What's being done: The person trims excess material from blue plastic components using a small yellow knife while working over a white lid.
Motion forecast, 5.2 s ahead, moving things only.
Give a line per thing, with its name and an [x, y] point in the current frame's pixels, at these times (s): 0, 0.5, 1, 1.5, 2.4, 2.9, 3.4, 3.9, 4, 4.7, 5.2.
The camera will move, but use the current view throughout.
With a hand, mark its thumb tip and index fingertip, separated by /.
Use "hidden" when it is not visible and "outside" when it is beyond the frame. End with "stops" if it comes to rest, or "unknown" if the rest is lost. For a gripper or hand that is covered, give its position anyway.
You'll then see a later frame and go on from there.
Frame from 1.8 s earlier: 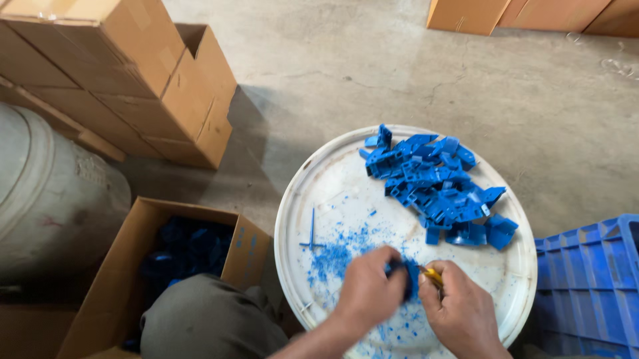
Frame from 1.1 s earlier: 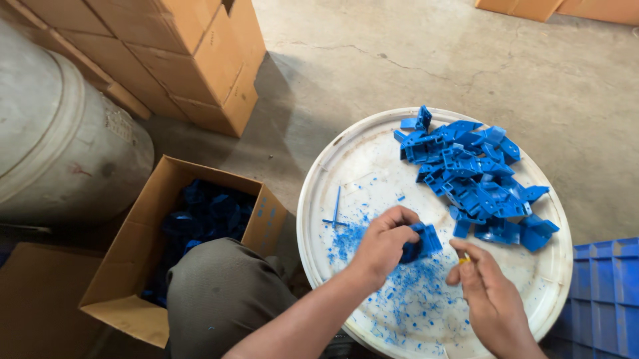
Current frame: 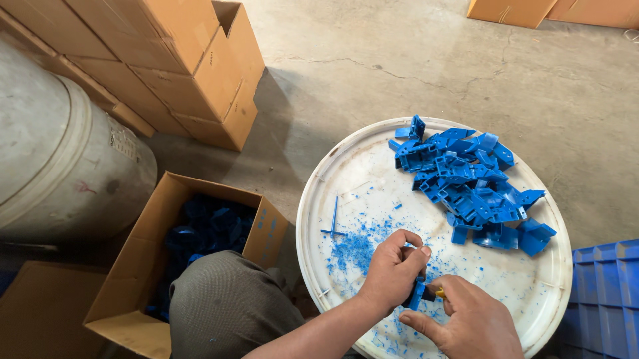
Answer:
blue plastic component: [415, 285] [416, 286] [416, 286] [419, 285] [418, 283] [418, 285] [417, 284] [418, 284] [419, 283] [418, 280] [428, 280]
small yellow knife: [440, 293] [438, 294] [433, 303] [437, 293] [439, 294] [437, 296] [433, 308] [435, 302] [435, 302] [435, 310] [462, 280]
left hand: [428, 250]/[424, 252] [428, 249]/[423, 252] [427, 248]/[424, 251] [428, 248]/[425, 251] [426, 244]/[422, 247] [428, 249]/[426, 252] [427, 247]/[425, 250] [425, 244]/[421, 246] [426, 245]/[422, 246] [421, 241]/[418, 243] [426, 240]/[423, 265]
right hand: [399, 317]/[428, 287] [396, 322]/[429, 288] [399, 313]/[433, 303] [398, 311]/[432, 290] [400, 310]/[430, 292] [400, 309]/[431, 295] [399, 308]/[428, 311] [400, 306]/[433, 301] [400, 305]/[432, 301] [401, 308]/[435, 309] [442, 279]/[449, 274]

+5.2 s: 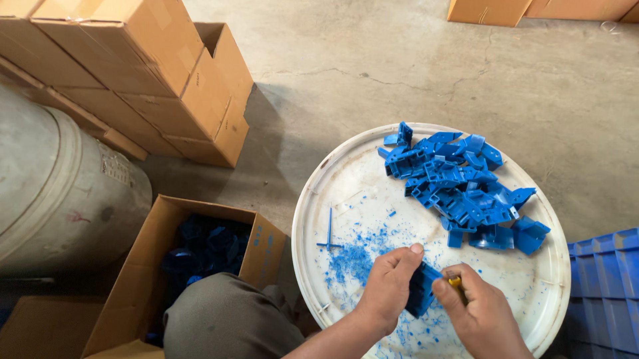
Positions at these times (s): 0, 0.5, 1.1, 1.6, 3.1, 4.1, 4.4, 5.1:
blue plastic component: [421, 287] [421, 288] [421, 287] [425, 287] [423, 266] [405, 276] stops
small yellow knife: [456, 284] [449, 288] [446, 291] [440, 298] [447, 295] [426, 295] stops
left hand: [418, 247]/[416, 272] [419, 254]/[418, 276] [421, 252]/[419, 278] [428, 252]/[424, 280] [428, 278]/[420, 274] [401, 236]/[400, 254] stops
right hand: [436, 285]/[443, 279] [410, 312]/[444, 285] [405, 315]/[443, 291] [405, 309]/[443, 302] [418, 290]/[444, 299] [425, 299]/[424, 286] stops

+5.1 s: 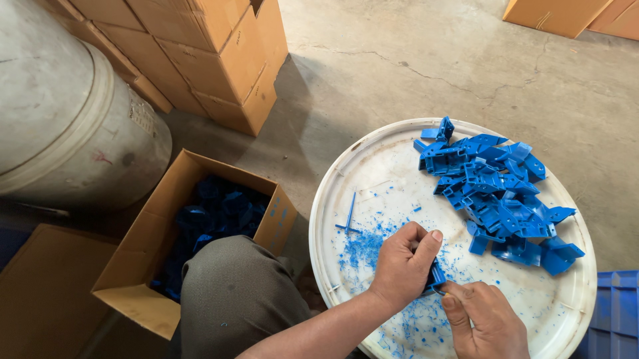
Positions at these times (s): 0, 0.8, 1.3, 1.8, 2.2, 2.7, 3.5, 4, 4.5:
blue plastic component: [432, 275] [435, 276] [435, 272] [441, 281] [444, 283] [440, 294] [442, 289] [437, 297] [438, 287]
small yellow knife: [447, 296] [473, 281] [477, 293] [467, 291] [469, 292] [463, 300] [473, 296] [468, 304] [469, 301]
left hand: [438, 235]/[432, 251] [435, 230]/[427, 257] [451, 242]/[440, 255] [455, 253]/[445, 268] [460, 256]/[447, 272] [471, 276]/[455, 286] [467, 268]/[453, 280] [476, 277]/[454, 289] [467, 262]/[450, 279]
right hand: [445, 299]/[446, 287] [468, 284]/[466, 266] [445, 294]/[459, 277] [421, 314]/[454, 284] [423, 314]/[457, 288] [429, 315]/[461, 300] [428, 312]/[461, 290] [432, 320]/[465, 293] [429, 311]/[466, 303]

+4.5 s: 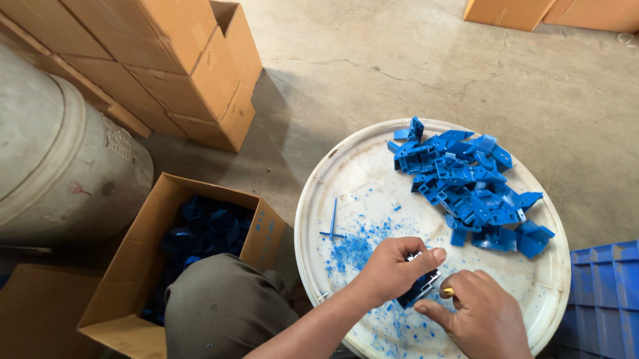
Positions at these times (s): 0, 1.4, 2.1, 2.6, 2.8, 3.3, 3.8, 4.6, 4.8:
small yellow knife: [448, 292] [444, 287] [439, 293] [439, 296] [439, 296] [441, 296] [440, 297] [440, 300] [440, 304]
left hand: [441, 255]/[428, 273] [435, 251]/[423, 267] [434, 252]/[420, 269] [436, 251]/[419, 269] [435, 250]/[419, 268] [434, 247]/[420, 266] [432, 244]/[419, 263] [429, 242]/[419, 259] [422, 238]/[414, 256]

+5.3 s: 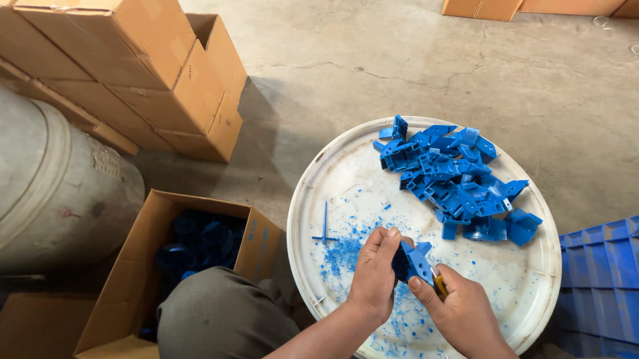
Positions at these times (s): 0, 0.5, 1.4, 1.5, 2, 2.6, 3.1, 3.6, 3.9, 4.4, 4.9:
blue plastic component: [413, 262] [414, 263] [412, 279] [412, 280] [403, 270] [404, 266] [404, 268] [406, 268] [406, 267] [404, 265] [407, 259]
small yellow knife: [440, 284] [440, 286] [447, 281] [444, 281] [433, 274] [435, 279] [434, 280] [434, 279] [432, 282] [423, 315] [442, 279]
left hand: [392, 230]/[398, 242] [394, 231]/[400, 245] [411, 237]/[410, 259] [412, 238]/[410, 260] [402, 231]/[400, 252] [411, 235]/[402, 247] [412, 237]/[402, 248] [412, 237]/[404, 248] [416, 237]/[406, 248] [418, 241]/[409, 247] [398, 234]/[402, 240]
right hand: [409, 281]/[432, 295] [410, 282]/[435, 300] [441, 268]/[447, 273] [437, 268]/[443, 272] [426, 288]/[433, 293] [400, 292]/[426, 274] [401, 292]/[427, 278] [401, 292]/[428, 278] [400, 293]/[427, 280] [394, 323]/[418, 324] [410, 287]/[432, 279]

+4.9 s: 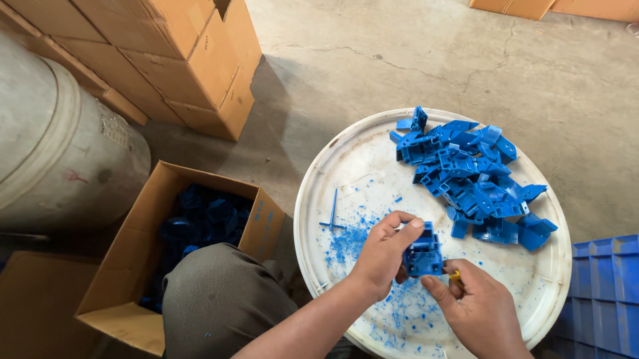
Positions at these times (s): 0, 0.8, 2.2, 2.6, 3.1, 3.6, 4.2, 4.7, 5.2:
blue plastic component: [422, 252] [419, 261] [422, 255] [427, 255] [431, 255] [425, 267] [428, 273] stops
small yellow knife: [455, 276] [439, 282] [448, 280] [451, 274] [467, 265] [459, 271] [453, 273] stops
left hand: [415, 226]/[418, 232] [403, 219]/[408, 239] [406, 219]/[421, 233] [423, 227]/[423, 232] [433, 236]/[416, 234] [430, 238]/[429, 240] [431, 242]/[428, 241] [433, 245]/[426, 242] [430, 247]/[419, 251]
right hand: [421, 280]/[443, 275] [414, 288]/[444, 285] [412, 284]/[440, 289] [434, 274]/[435, 278] [451, 265]/[444, 263] [426, 280]/[441, 263] [410, 303]/[442, 266] [407, 304]/[444, 277] [406, 301]/[444, 277]

